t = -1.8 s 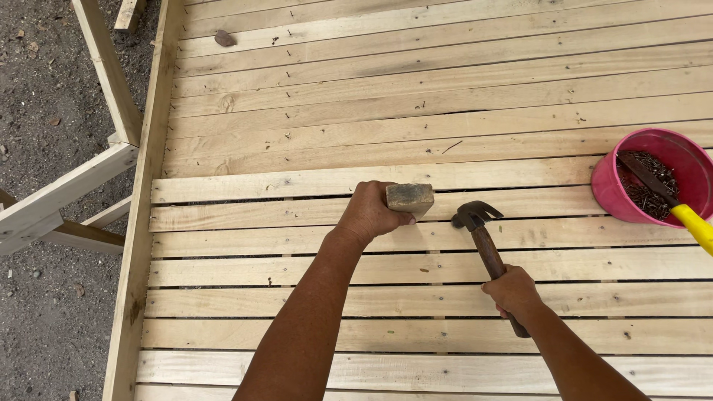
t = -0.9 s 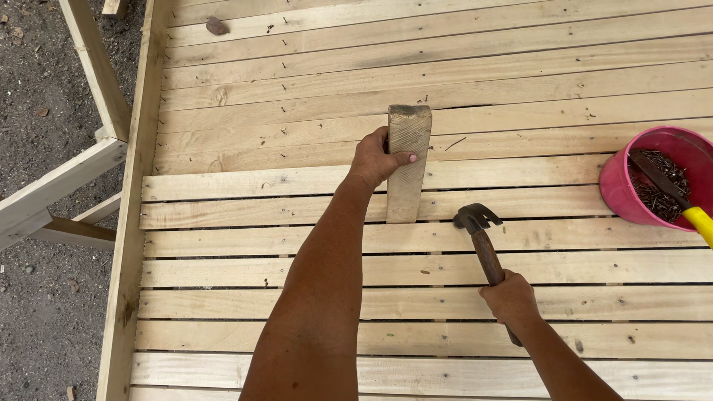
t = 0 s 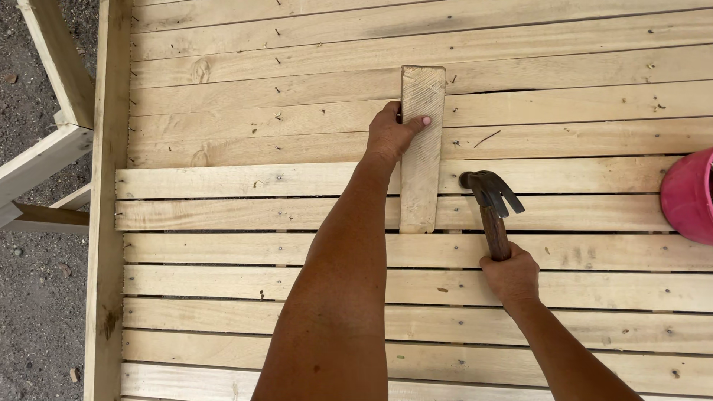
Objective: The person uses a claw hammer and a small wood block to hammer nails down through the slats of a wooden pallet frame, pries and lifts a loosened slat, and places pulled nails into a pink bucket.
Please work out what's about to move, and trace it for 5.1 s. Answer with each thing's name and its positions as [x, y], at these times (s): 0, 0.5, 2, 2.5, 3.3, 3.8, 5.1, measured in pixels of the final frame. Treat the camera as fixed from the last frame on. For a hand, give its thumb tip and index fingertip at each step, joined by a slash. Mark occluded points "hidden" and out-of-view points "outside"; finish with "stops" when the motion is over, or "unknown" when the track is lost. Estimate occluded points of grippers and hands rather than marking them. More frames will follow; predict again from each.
left hand: [429, 118]/[410, 109] [423, 116]/[402, 113] [460, 275]/[464, 243] [441, 252]/[427, 213] [431, 280]/[417, 248] [445, 293]/[445, 255] [450, 391]/[481, 354]
right hand: [485, 260]/[492, 257] [485, 260]/[490, 270] [491, 305]/[500, 305] [495, 306]/[504, 305] [494, 307]/[504, 306] [492, 307]/[501, 307] [488, 303]/[498, 304]

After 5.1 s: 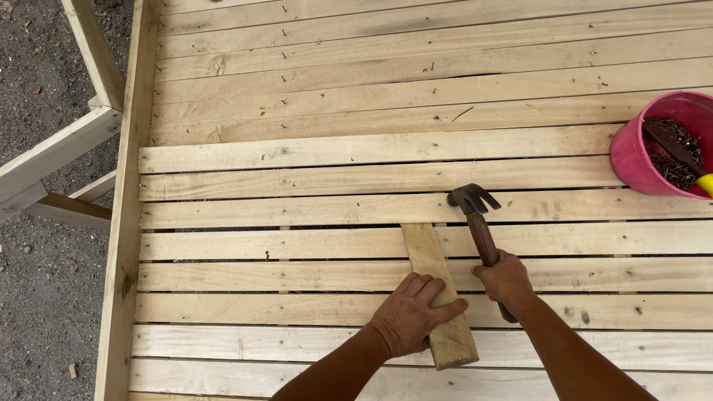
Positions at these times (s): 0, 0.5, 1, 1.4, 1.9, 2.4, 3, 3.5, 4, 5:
left hand: [437, 341]/[464, 304] [503, 311]/[470, 262] [448, 315]/[431, 271] [451, 309]/[430, 267] [449, 352]/[436, 282] [465, 291]/[455, 270] [396, 155]/[396, 160] [413, 104]/[398, 111] [419, 124]/[405, 112] [425, 138]/[405, 121]
right hand: [471, 268]/[481, 271] [479, 266]/[489, 271] [485, 272]/[495, 269] [487, 274]/[497, 272] [484, 277]/[492, 276] [482, 278]/[493, 279] [487, 277]/[495, 276] [482, 272]/[492, 272] [465, 244]/[476, 248] [446, 205]/[463, 207]

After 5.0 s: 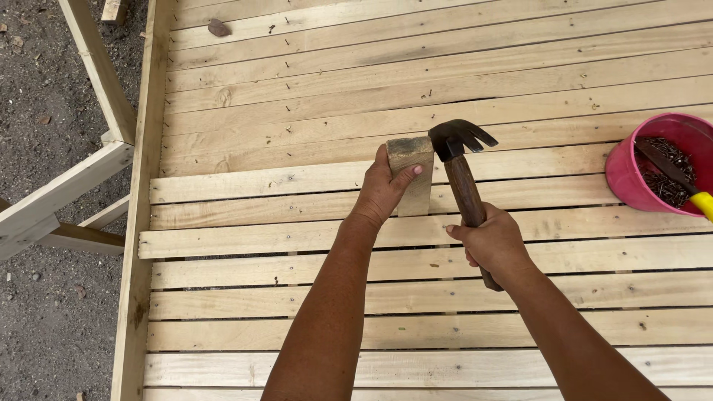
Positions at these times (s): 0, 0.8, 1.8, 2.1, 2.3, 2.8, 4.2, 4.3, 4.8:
left hand: [424, 165]/[405, 148] [420, 191]/[411, 166] [420, 198]/[412, 175] [418, 197]/[412, 175] [420, 201]/[414, 178] [422, 207]/[416, 183] [428, 215]/[418, 194] [430, 215]/[422, 194] [427, 221]/[422, 201]
right hand: [448, 230]/[465, 231] [473, 208]/[490, 212] [483, 241]/[491, 220] [479, 256]/[479, 230] [482, 262]/[485, 242] [483, 275]/[486, 249] [480, 276]/[483, 257] [471, 275]/[478, 264] [482, 256]/[504, 263]

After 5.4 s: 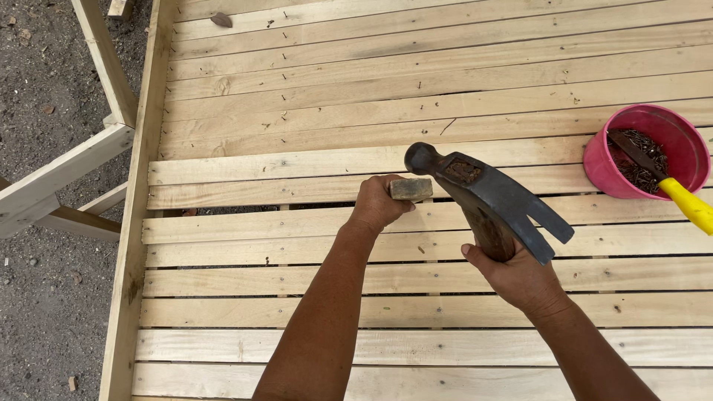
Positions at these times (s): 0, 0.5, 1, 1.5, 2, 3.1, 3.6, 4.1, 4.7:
left hand: [414, 208]/[408, 186] [414, 210]/[411, 191] [415, 213]/[415, 194] [415, 212]/[412, 192] [417, 214]/[417, 194] [395, 211]/[390, 189] [405, 194]/[396, 165] [397, 183]/[393, 157] [415, 132]/[401, 104]
right hand: [462, 245]/[470, 239] [475, 265]/[483, 264] [471, 304]/[482, 312] [460, 251]/[467, 258] [466, 235]/[477, 243] [480, 285]/[480, 282] [478, 286]/[476, 285] [477, 289]/[477, 285] [456, 277]/[466, 278]

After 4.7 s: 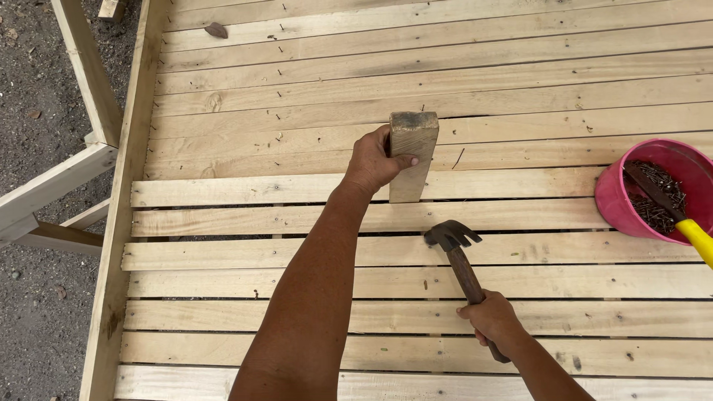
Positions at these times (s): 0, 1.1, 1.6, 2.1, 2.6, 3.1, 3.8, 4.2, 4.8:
left hand: [420, 162]/[406, 130] [413, 115]/[398, 102] [423, 219]/[430, 196] [423, 165]/[406, 148] [409, 116]/[389, 113] [401, 113]/[383, 117] [420, 216]/[418, 188] [432, 254]/[426, 221] [438, 171]/[421, 153]
right hand: [459, 311]/[470, 313] [458, 295]/[464, 295] [455, 284]/[466, 287] [458, 257]/[471, 260] [443, 265]/[450, 272] [446, 268]/[452, 276] [451, 266]/[457, 272] [448, 270]/[457, 275] [455, 281]/[463, 286]

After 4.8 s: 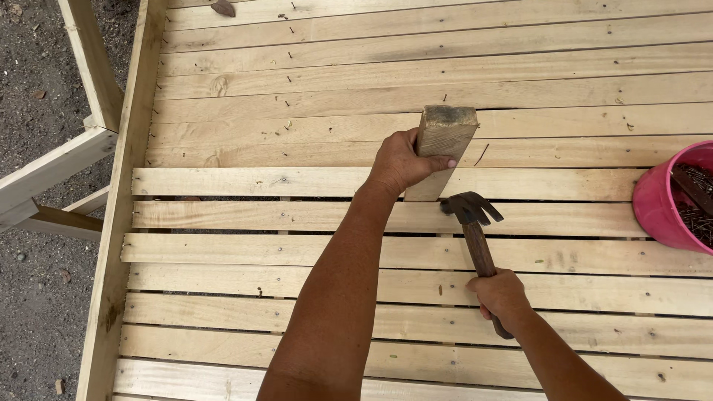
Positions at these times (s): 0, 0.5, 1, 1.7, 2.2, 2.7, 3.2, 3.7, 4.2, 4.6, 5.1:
left hand: [459, 167]/[441, 147] [449, 115]/[424, 110] [431, 106]/[411, 115] [452, 145]/[431, 123] [430, 199]/[416, 170] [440, 193]/[431, 171] [439, 194]/[428, 172] [438, 198]/[429, 176] [435, 200]/[428, 181] [439, 203]/[429, 184] [449, 207]/[437, 180]
right hand: [470, 285]/[478, 292] [470, 286]/[477, 286] [470, 277]/[474, 286] [469, 272]/[475, 279] [461, 270]/[471, 278] [476, 236]/[493, 253] [491, 239]/[510, 252] [486, 242]/[502, 252] [480, 255]/[496, 248] [496, 274]/[508, 282] [483, 303]/[493, 308]

